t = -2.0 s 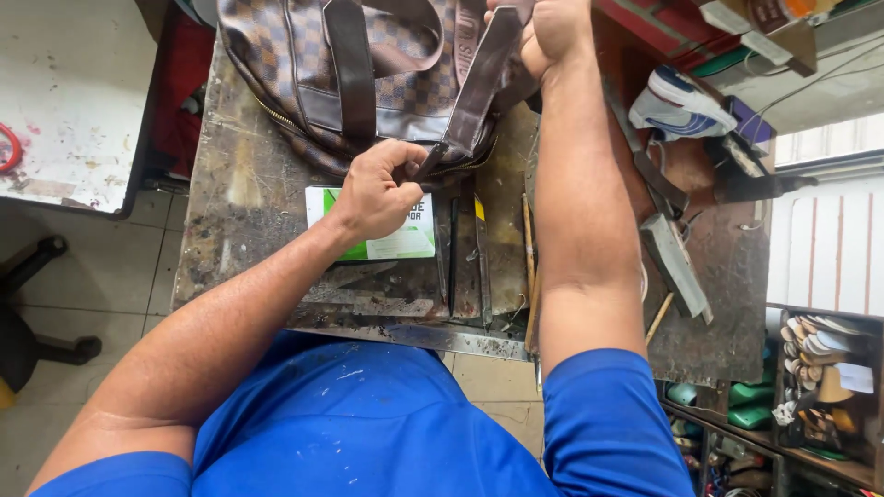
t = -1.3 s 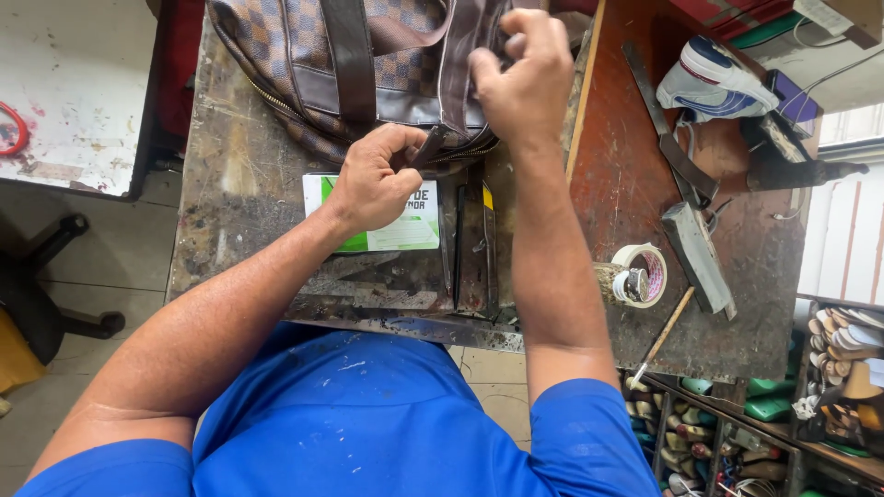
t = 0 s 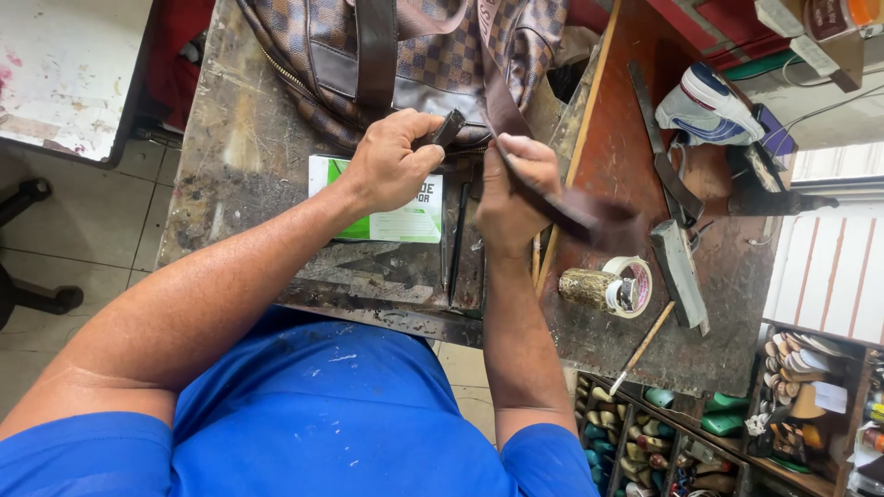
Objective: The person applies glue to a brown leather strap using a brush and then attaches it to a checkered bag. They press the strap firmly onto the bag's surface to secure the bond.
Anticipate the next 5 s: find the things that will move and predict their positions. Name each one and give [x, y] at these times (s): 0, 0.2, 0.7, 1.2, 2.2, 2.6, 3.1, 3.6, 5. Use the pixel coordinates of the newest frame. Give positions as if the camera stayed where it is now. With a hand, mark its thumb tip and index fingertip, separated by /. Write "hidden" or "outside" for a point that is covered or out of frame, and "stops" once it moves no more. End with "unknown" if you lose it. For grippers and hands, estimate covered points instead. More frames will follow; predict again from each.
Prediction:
brown leather and webbing strap: [532, 173] [466, 189] [441, 187] [439, 181] [518, 132] [523, 126] [527, 129] [522, 159] [432, 195]
left hand: [437, 148]/[454, 133] [436, 149]/[455, 131] [441, 151]/[458, 136] [447, 151]/[456, 141] [441, 150]/[455, 139] [439, 143]/[420, 155] [442, 145]/[427, 160] [440, 152]/[458, 134] [441, 143]/[451, 146]
right hand: [487, 143]/[500, 160] [472, 159]/[473, 167] [455, 178]/[448, 185] [455, 173]/[446, 179] [479, 121]/[497, 121] [477, 122]/[492, 121] [479, 131]/[490, 112] [469, 141]/[483, 129] [460, 138]/[462, 133]

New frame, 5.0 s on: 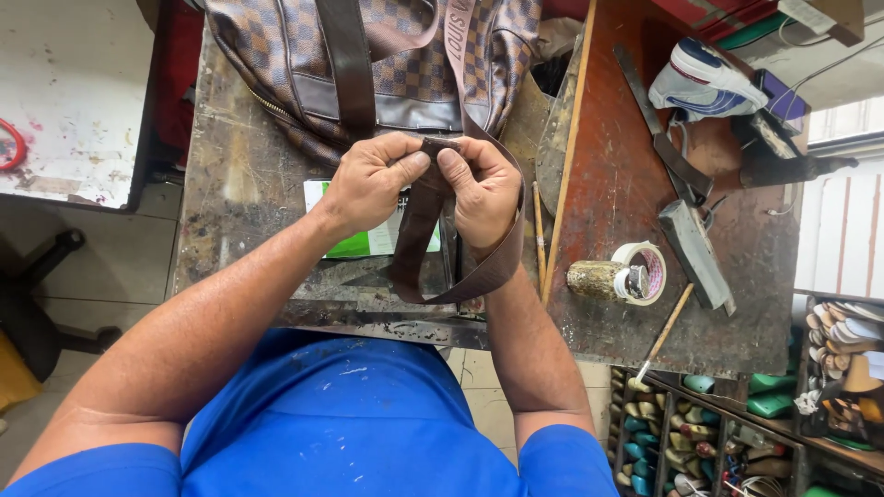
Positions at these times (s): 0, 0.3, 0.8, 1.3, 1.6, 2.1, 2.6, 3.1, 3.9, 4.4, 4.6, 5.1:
brown leather and webbing strap: [423, 207] [434, 208] [440, 221] [440, 208] [437, 223] [439, 219] [433, 212] [426, 243] [422, 240] [431, 258] [437, 251] [441, 246]
long wooden glue brush: [666, 331] [666, 331] [666, 331] [666, 331] [666, 331] [666, 331] [666, 331] [666, 331] [666, 331] [666, 331] [669, 328] [782, 378]
left hand: [426, 155]/[436, 156] [419, 170]/[439, 154] [387, 204]/[403, 169] [346, 160]/[360, 135] [413, 205]/[428, 186] [368, 169]/[377, 144] [437, 165]/[419, 125] [433, 178]/[429, 145] [432, 208]/[448, 176] [448, 209]/[464, 179] [449, 220]/[457, 192] [449, 217]/[452, 191]
right hand: [441, 148]/[443, 143] [453, 146]/[451, 148] [451, 159]/[461, 149] [450, 144]/[469, 153] [447, 153]/[465, 161] [448, 158]/[467, 159] [461, 152]/[472, 151] [538, 283]/[536, 272] [466, 202]/[479, 195] [673, 339]/[680, 332] [653, 335]/[657, 335] [736, 367]/[741, 358]

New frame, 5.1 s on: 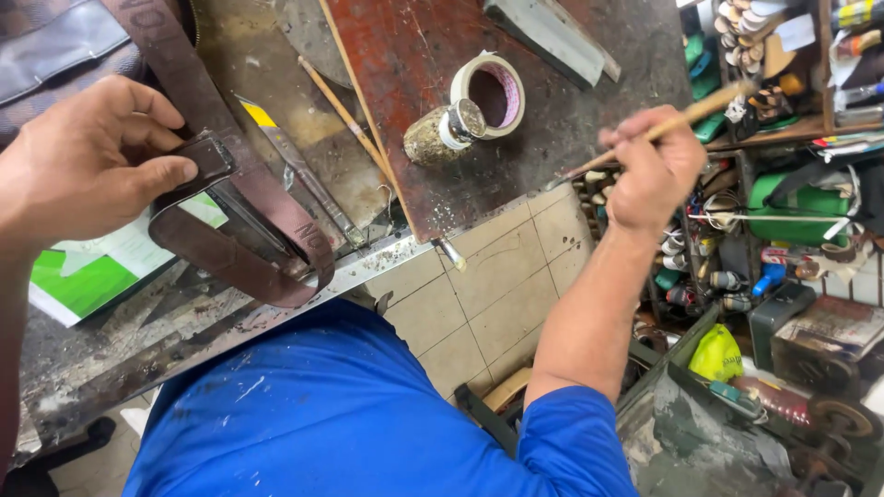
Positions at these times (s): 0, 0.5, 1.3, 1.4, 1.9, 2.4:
brown leather and webbing strap: [214, 207] [183, 219] [172, 186] [172, 186] [172, 186] [234, 196]
long wooden glue brush: [660, 130] [664, 131] [673, 134] [659, 142] [598, 104] [656, 126]
small round jar lid: [470, 117] [467, 97] [555, 102] stops
left hand: [192, 167]/[176, 129] [160, 142]/[165, 104] [446, 163]/[450, 74] [444, 155]/[448, 79] [442, 161]/[436, 74] [223, 173]/[148, 98]
right hand: [612, 144]/[611, 133] [461, 104]/[469, 79] [698, 122]/[641, 122] [641, 131]/[622, 136] [542, 107]/[563, 103] [676, 107]/[667, 111]

